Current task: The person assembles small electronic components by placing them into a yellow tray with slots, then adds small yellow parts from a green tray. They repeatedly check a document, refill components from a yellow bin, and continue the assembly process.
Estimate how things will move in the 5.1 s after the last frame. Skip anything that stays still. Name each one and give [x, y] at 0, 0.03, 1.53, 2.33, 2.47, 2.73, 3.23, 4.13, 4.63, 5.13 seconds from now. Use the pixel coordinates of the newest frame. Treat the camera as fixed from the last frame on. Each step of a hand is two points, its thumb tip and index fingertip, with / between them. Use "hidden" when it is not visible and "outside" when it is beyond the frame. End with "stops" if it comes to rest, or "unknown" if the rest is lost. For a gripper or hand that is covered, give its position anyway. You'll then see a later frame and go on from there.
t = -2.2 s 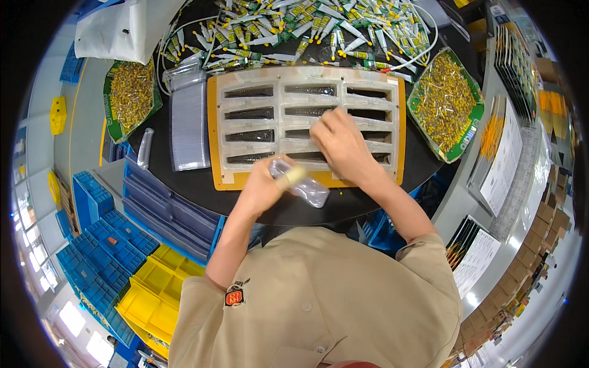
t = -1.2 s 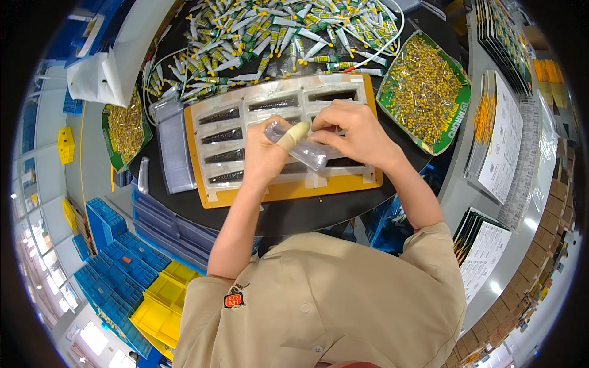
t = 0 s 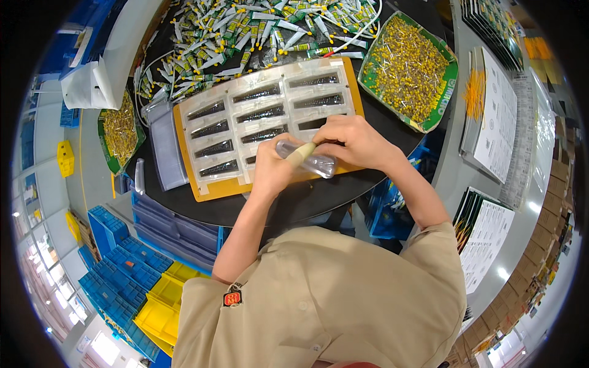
stack of clear plastic blisters: [306, 158] [306, 159] [293, 210] [148, 181] stops
glue tube with yellow cap: hidden hidden hidden hidden hidden hidden hidden hidden [229, 51] [258, 94]
left hand: [306, 144]/[303, 149] [305, 145]/[302, 150] [294, 212]/[291, 207] [234, 158]/[214, 128] [223, 143]/[202, 112] [197, 52]/[194, 29] [181, 58]/[181, 50] [221, 155]/[219, 148] [194, 81]/[196, 68] [220, 160]/[218, 144]
right hand: [319, 152]/[317, 142] [318, 155]/[319, 144] [313, 187]/[316, 183] [297, 20]/outside [254, 4]/outside [212, 20]/[210, 14] [258, 43]/[253, 36] [222, 123]/[214, 116] [230, 57]/[229, 51] [240, 64]/[242, 58]

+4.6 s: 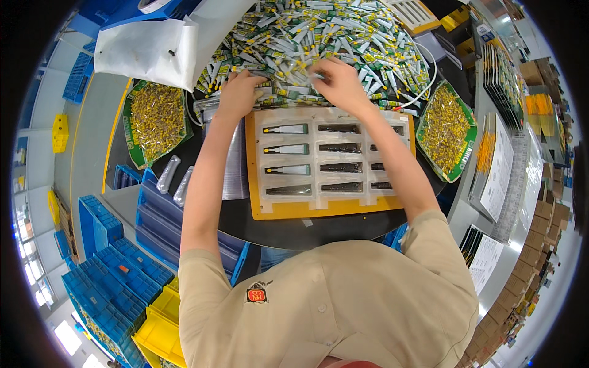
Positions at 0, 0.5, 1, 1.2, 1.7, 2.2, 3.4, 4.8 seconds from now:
glue tube with yellow cap: hidden [292, 177] [284, 190] stops
glue tube with yellow cap: [318, 77] [340, 127] stops
glue tube with yellow cap: hidden [310, 80] [338, 147] stops
glue tube with yellow cap: hidden hidden hidden hidden [371, 87] [385, 129] stops
glue tube with yellow cap: hidden hidden hidden hidden [289, 69] [327, 89] [343, 167] [343, 167]
glue tube with yellow cap: hidden hidden hidden hidden hidden [366, 67] [386, 147] [386, 147]
left hand: [256, 91]/[261, 79] [288, 181]/[292, 165] [325, 198]/[331, 189] [339, 192]/[343, 184] [270, 71]/[276, 63] [305, 92]/[306, 83] [368, 185]/[376, 177] [410, 126]/[419, 109]
right hand: [315, 82]/[314, 76] [315, 91]/[317, 86] [344, 144]/[339, 137] [349, 148]/[340, 142] [377, 96]/[374, 88] [370, 87]/[366, 79] [392, 161]/[392, 159] [443, 109]/[446, 102]

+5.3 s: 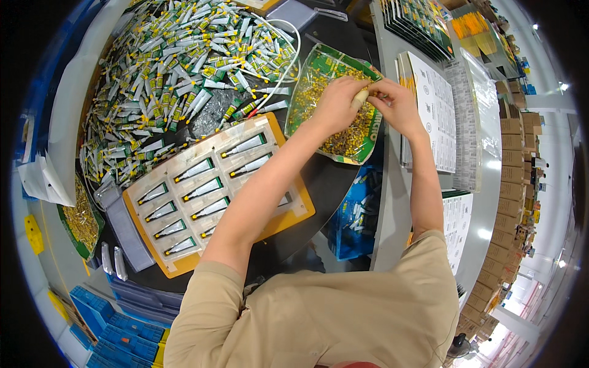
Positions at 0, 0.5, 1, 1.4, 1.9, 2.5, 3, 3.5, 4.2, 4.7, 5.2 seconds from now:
bunch of small yellow-tipped nozzles: [368, 91] [360, 99] [179, 201] [192, 220] [222, 202] [214, 210] [198, 229] [190, 213] [193, 232] hidden hidden
left hand: [361, 94]/[365, 79] [351, 108]/[353, 103] [181, 214]/[183, 210] [190, 231]/[187, 224] [208, 212]/[208, 203] [205, 223]/[205, 212] [196, 243]/[193, 234] [185, 228]/[182, 219] [188, 238]/[184, 230] [155, 190]/[153, 180] [128, 205]/[122, 197]
right hand: [369, 100]/[368, 91] [367, 99]/[364, 93] [221, 161]/[215, 152] [201, 217]/[192, 211] [262, 139]/[260, 133] [286, 182]/[280, 176] [248, 161]/[240, 155] [233, 162]/[233, 158] [198, 232]/[195, 227] [215, 162]/[213, 160] [185, 204]/[182, 201]

